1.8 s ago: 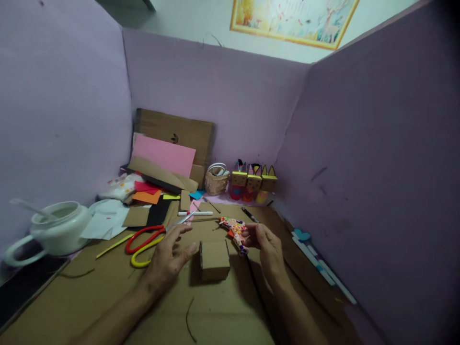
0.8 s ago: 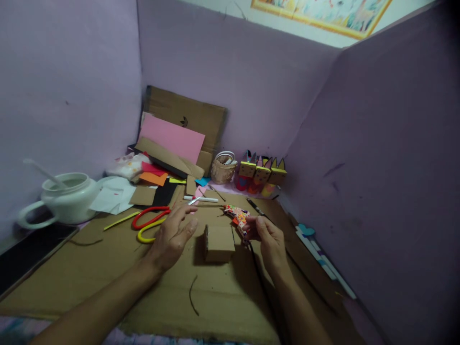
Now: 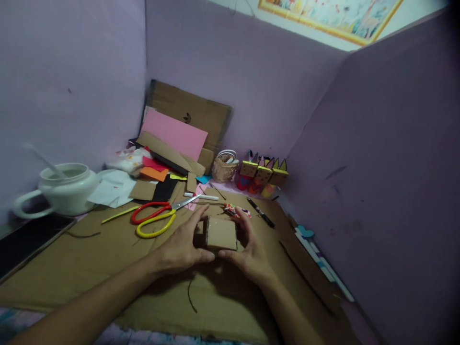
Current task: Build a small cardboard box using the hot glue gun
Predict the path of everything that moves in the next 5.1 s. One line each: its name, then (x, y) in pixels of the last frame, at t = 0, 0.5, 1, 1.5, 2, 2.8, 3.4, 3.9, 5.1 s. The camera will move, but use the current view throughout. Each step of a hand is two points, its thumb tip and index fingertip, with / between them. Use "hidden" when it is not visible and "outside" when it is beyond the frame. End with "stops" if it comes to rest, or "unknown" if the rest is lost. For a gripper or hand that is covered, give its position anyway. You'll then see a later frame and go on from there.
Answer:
left hand: (212, 257)/(208, 205) (221, 249)/(211, 204) (215, 250)/(216, 212) (214, 250)/(219, 224) (210, 243)/(216, 218) (192, 245)/(225, 223) (213, 248)/(219, 231) (213, 244)/(221, 231) (208, 246)/(222, 235)
right hand: (217, 253)/(233, 208) (228, 244)/(228, 221) (226, 243)/(229, 228) (225, 247)/(230, 239) (230, 248)/(232, 233) (221, 244)/(224, 225) (221, 252)/(224, 213) stops

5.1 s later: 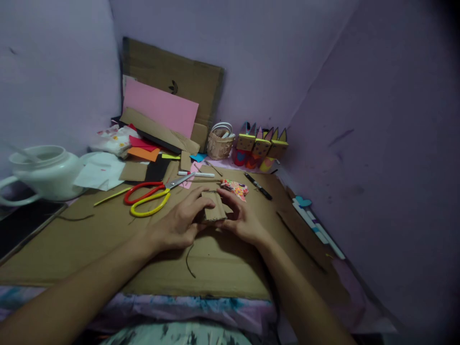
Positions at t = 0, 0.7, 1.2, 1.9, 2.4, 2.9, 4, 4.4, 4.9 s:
small cardboard box: (213, 209) (193, 198) (213, 212) (210, 210) (211, 208) (217, 203) (212, 212) (215, 216) (210, 210)
left hand: (202, 221)/(216, 210) (187, 191)/(191, 187) (203, 203)/(209, 195) (205, 224)/(209, 209) (199, 224)/(205, 210) (199, 232)/(209, 189) (200, 220)/(207, 187) (209, 231)/(209, 196) (204, 221)/(205, 191)
right hand: (213, 225)/(214, 191) (229, 206)/(227, 178) (207, 222)/(213, 189) (213, 223)/(212, 210) (217, 231)/(222, 197) (215, 224)/(222, 184) (212, 235)/(219, 190) (218, 218)/(218, 189) (221, 221)/(221, 184)

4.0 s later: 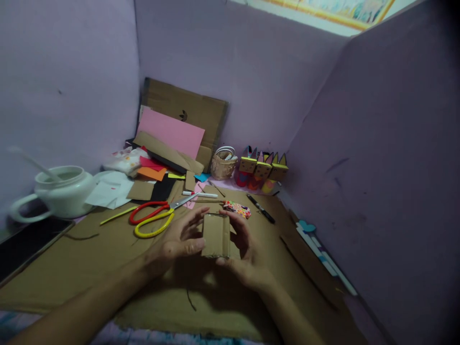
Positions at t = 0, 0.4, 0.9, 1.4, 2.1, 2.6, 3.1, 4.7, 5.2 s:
small cardboard box: (216, 237) (219, 240) (215, 234) (211, 231) (211, 236) (210, 247) (217, 230) (237, 230) (232, 238)
scissors with red and yellow handles: (167, 211) (167, 211) (167, 211) (167, 211) (167, 211) (167, 211) (167, 211) (187, 231) (190, 236)
left hand: (205, 245)/(212, 210) (213, 257)/(213, 218) (209, 246)/(210, 213) (207, 233)/(214, 213) (207, 238)/(210, 214) (204, 237)/(211, 223) (206, 225)/(219, 216) (187, 238)/(202, 211) (182, 240)/(202, 216)
right hand: (217, 261)/(224, 214) (223, 244)/(223, 212) (226, 247)/(225, 207) (235, 227)/(230, 229) (231, 230)/(229, 227) (230, 230)/(221, 233) (215, 253)/(220, 214) (245, 249)/(247, 206) (241, 262)/(236, 210)

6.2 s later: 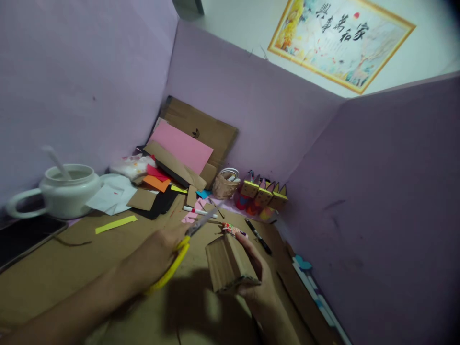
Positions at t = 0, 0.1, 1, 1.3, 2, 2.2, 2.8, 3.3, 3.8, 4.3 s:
small cardboard box: (230, 265) (229, 263) (211, 260) (207, 262) (225, 270) (222, 277) (221, 279) (228, 275) (217, 265) (217, 265)
scissors with red and yellow handles: (183, 241) (173, 228) (158, 231) stops
left hand: (182, 243)/(195, 235) (170, 232)/(178, 222) (212, 277)/(209, 231) (208, 261)/(206, 234) (215, 293)/(220, 235) (216, 278)/(218, 241) (218, 270)/(224, 245) (220, 303)/(224, 240) (222, 300)/(221, 243) (217, 295)/(220, 245)
right hand: (244, 297)/(237, 235) (248, 295)/(233, 236) (216, 285)/(223, 238) (241, 252)/(224, 239) (244, 283)/(228, 236) (232, 293)/(228, 237) (226, 299)/(227, 236) (247, 266)/(224, 246) (218, 291)/(224, 240) (223, 289)/(225, 240)

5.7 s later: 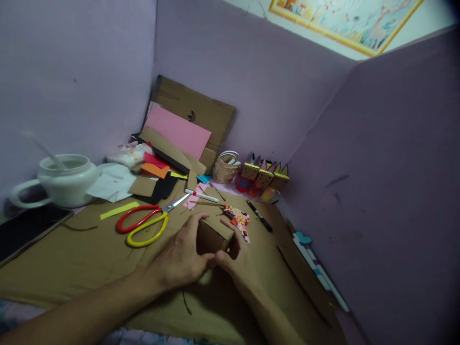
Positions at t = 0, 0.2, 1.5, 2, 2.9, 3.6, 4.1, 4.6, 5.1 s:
small cardboard box: (214, 238) (214, 246) (208, 247) (205, 249) (216, 237) (213, 232) (214, 229) (214, 235) (206, 239)
left hand: (218, 253)/(209, 217) (219, 250)/(211, 216) (213, 240)/(207, 221) (212, 240)/(208, 227) (219, 250)/(216, 219) (209, 226)/(209, 209) (202, 216)/(212, 220) (211, 252)/(214, 220) (198, 255)/(205, 213)
right hand: (216, 254)/(221, 221) (225, 249)/(221, 222) (219, 246)/(216, 225) (215, 246)/(214, 225) (227, 240)/(225, 215) (230, 235)/(219, 214) (221, 240)/(222, 215) (234, 226)/(218, 236) (255, 220)/(234, 226)

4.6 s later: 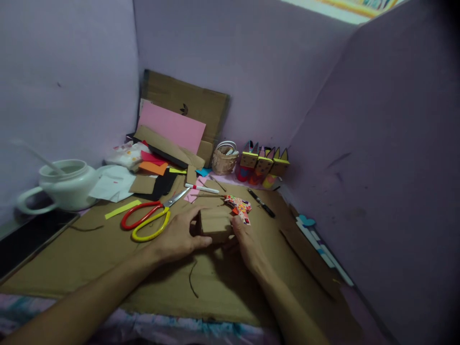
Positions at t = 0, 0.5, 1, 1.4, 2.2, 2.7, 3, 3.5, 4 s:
left hand: (212, 241)/(214, 211) (200, 244)/(205, 205) unknown
right hand: (233, 215)/(219, 226) (252, 207)/(234, 214) (217, 236)/(225, 205) (220, 232)/(221, 206) (209, 245)/(220, 204) (212, 241)/(222, 210) (215, 240)/(224, 205) (212, 240)/(222, 200) (216, 235)/(229, 198)

